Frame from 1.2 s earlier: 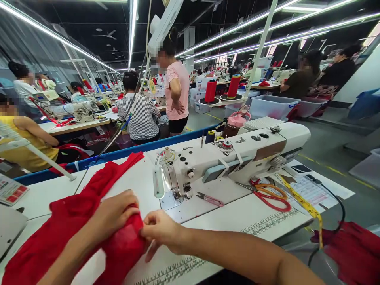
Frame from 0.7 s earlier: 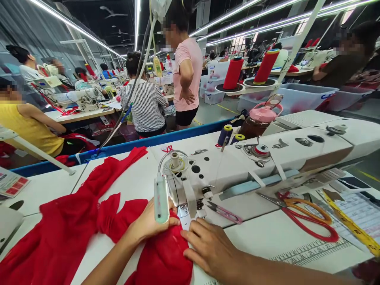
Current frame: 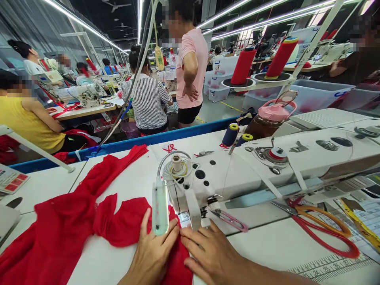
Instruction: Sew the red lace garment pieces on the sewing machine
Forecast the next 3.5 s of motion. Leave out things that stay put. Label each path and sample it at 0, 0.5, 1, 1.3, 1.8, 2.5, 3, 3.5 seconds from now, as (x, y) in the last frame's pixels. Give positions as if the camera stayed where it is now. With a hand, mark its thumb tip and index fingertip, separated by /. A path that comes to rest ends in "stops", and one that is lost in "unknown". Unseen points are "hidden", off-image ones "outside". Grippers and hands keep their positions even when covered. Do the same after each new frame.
red lace garment: (122, 226) (120, 221) (121, 221) (121, 219) (122, 218) (121, 217) (120, 215) (119, 215)
left hand: (168, 237)/(183, 227) (167, 231)/(183, 217) (164, 238)/(181, 220) (165, 232)/(180, 221) (169, 229)/(181, 218) (171, 225)/(182, 218) (181, 235)/(187, 219) (175, 231)/(185, 219)
right hand: (184, 258)/(180, 240) (185, 250)/(183, 234) (188, 249)/(189, 240) (190, 243)/(195, 242) (189, 245)/(190, 235) (189, 242)/(190, 233) (190, 239)/(190, 232) (192, 237)/(195, 239)

